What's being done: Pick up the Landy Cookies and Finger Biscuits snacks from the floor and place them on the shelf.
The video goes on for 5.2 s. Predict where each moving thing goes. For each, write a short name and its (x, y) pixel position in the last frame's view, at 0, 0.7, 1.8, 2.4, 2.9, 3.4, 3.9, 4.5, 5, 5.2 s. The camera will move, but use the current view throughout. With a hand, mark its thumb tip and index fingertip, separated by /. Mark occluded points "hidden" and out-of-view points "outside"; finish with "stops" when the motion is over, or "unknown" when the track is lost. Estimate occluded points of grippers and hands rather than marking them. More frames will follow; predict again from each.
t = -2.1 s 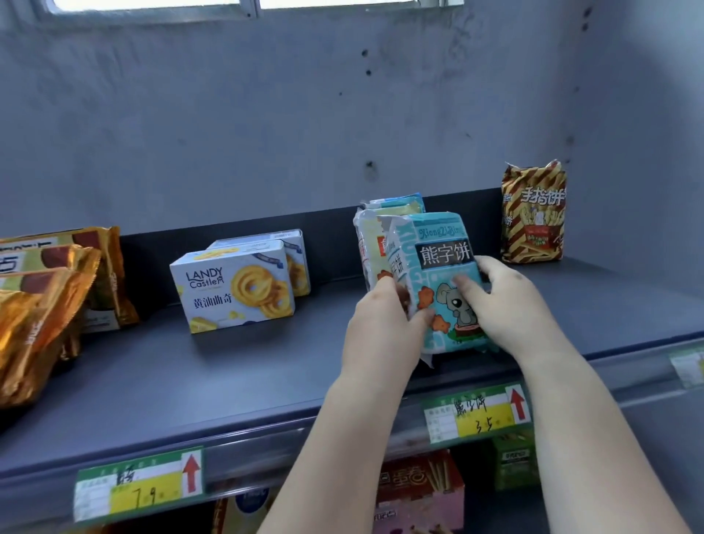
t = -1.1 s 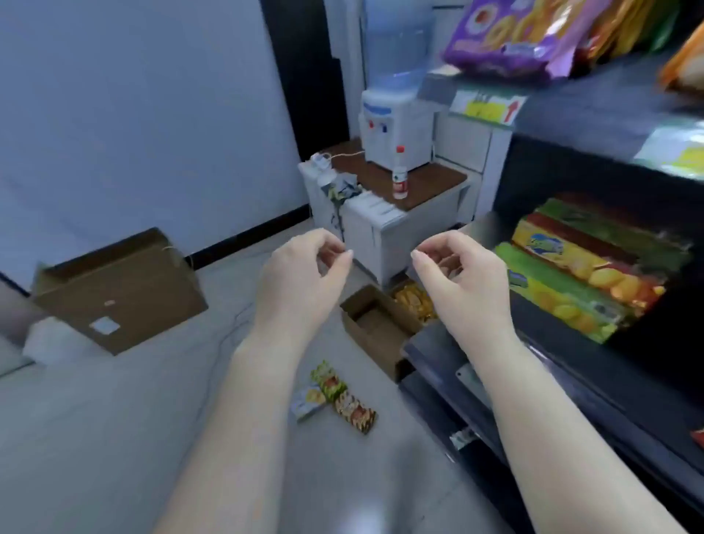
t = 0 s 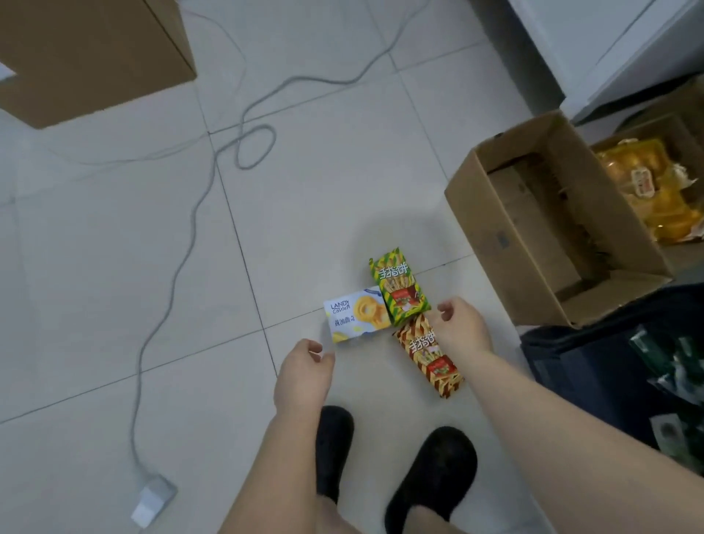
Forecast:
left hand: (326, 351)/(318, 346) (354, 324)/(342, 318) unknown

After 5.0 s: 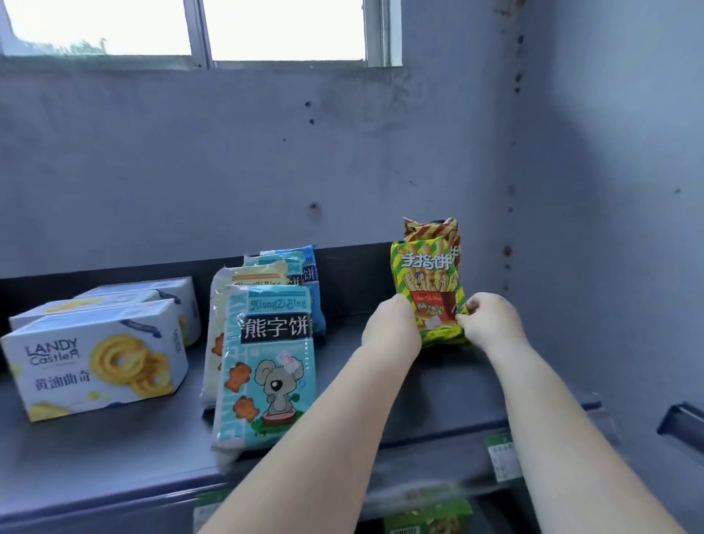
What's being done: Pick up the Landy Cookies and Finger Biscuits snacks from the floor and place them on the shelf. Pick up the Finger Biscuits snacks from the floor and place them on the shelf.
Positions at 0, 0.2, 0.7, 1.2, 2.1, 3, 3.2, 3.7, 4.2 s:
left hand: (405, 327)/(409, 321) (417, 327)/(412, 312) (419, 296)/(404, 278) outside unknown
right hand: (458, 313)/(462, 312) (477, 316)/(473, 312) (445, 296)/(458, 273) outside unknown

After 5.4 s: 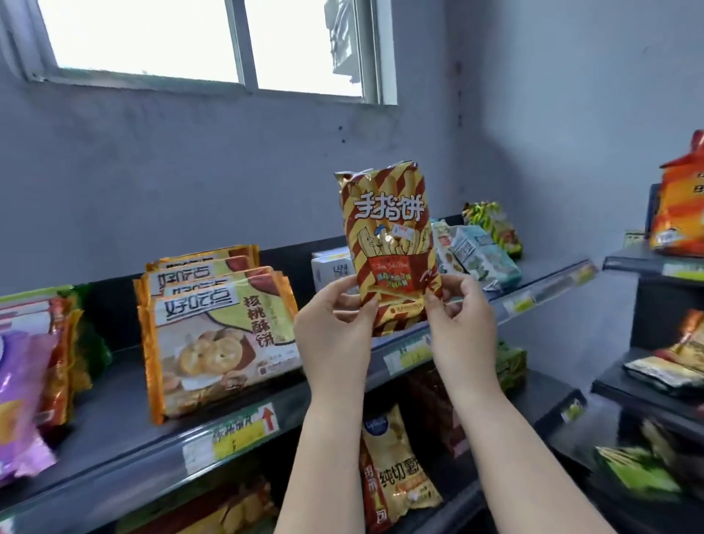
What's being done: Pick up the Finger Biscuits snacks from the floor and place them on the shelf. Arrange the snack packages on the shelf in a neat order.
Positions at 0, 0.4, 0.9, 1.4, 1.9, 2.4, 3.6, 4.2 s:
red striped finger biscuit packet: (391, 248) (479, 232) (544, 221) (531, 229) (538, 222) hidden hidden hidden
red and yellow ring cake bag: (68, 336) (68, 336) (68, 336) (68, 336) (68, 336) (68, 336) outside outside
left hand: (378, 297)/(365, 274) (470, 269)/(460, 246) (542, 247)/(537, 226) (537, 250)/(527, 237) (548, 212)/(538, 207) (396, 243)/(389, 244) outside outside
right hand: (429, 286)/(431, 279) (515, 261)/(517, 251) (575, 234)/(573, 229) (552, 240)/(549, 238) (538, 223)/(536, 222) (400, 243)/(402, 246) (26, 299)/(45, 291) (49, 306)/(59, 294)

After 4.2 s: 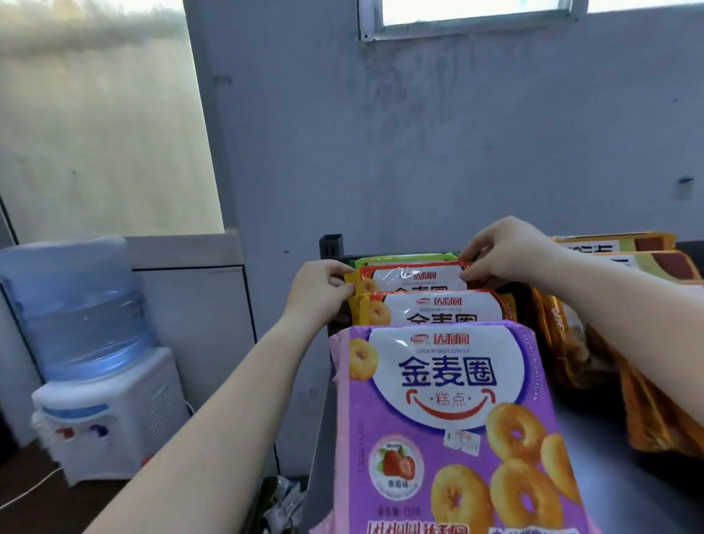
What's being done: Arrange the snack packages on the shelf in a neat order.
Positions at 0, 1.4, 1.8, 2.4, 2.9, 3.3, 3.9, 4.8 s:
purple ring cake bag: (456, 435) (453, 450) (441, 388) (497, 396) stops
orange walnut cookie bag: (671, 380) (671, 380) (671, 380) (671, 380) (671, 380) (671, 380) (671, 380) outside
orange walnut cookie bag: (669, 295) (669, 295) (669, 295) (669, 295) (669, 295) (669, 295) (666, 305) outside
orange walnut cookie bag: (621, 264) (621, 264) (621, 264) (621, 264) (612, 268) (611, 264) (627, 250) (627, 250)
left hand: (357, 281)/(354, 271) (382, 356)/(354, 354) (396, 327)/(365, 306) (549, 296)/(529, 281) (561, 279)/(552, 287) (576, 280)/(551, 268) (619, 299)/(599, 317) (694, 386)/(649, 419)
right hand: (457, 278)/(457, 265) (461, 358)/(479, 346) (478, 311)/(493, 284) (664, 252)/(673, 262) (696, 260)/(692, 253) (682, 263)/(677, 246) outside outside

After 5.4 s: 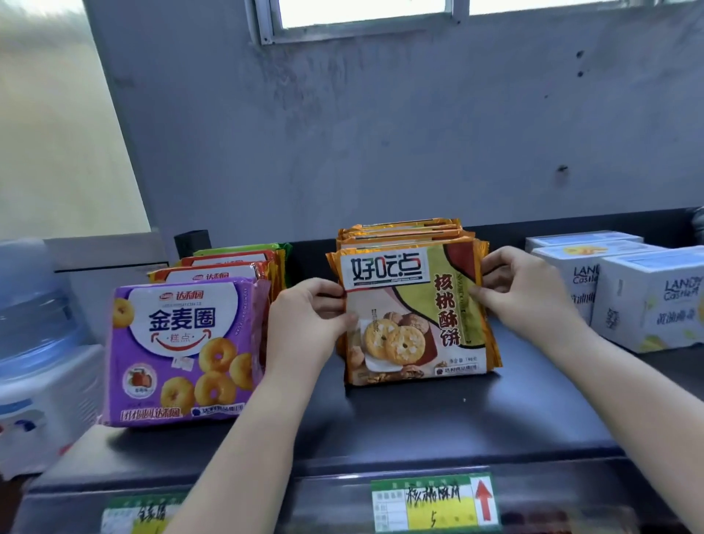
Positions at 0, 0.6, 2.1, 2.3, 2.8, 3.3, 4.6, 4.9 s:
left hand: (361, 316)/(352, 292) (520, 253)/(515, 252) outside/(660, 197) outside outside outside outside outside
right hand: (463, 289)/(475, 273) (663, 215)/(668, 222) outside outside outside outside outside outside

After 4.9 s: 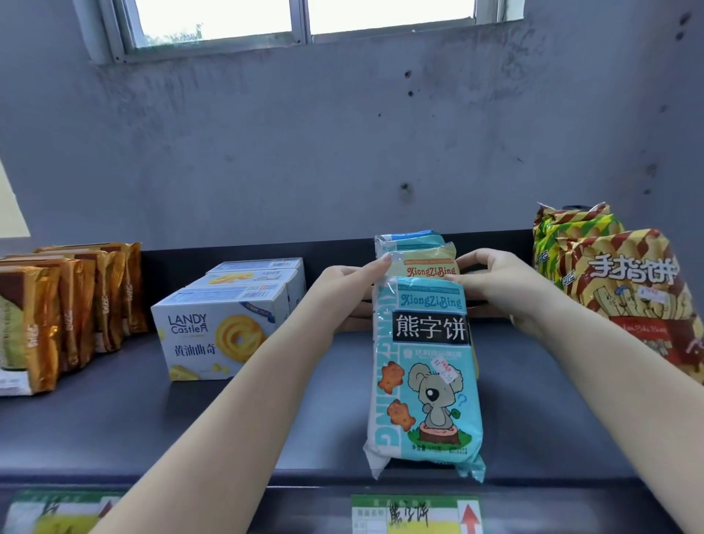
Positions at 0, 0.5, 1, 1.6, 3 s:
teal bear cookie packet: (426, 374) (438, 367) (443, 366) (453, 356) (453, 356)
red striped finger biscuit packet: (632, 299) (632, 299) (632, 299) (632, 299) (620, 326)
left hand: (396, 254)/(404, 283) (404, 299)/(403, 292) (413, 305)/(400, 298) (490, 207)/(487, 212) (626, 275)/(601, 279)
right hand: (437, 278)/(444, 271) (447, 292)/(451, 285) (450, 291)/(455, 278) (572, 193)/(572, 194) (656, 255)/(656, 248)

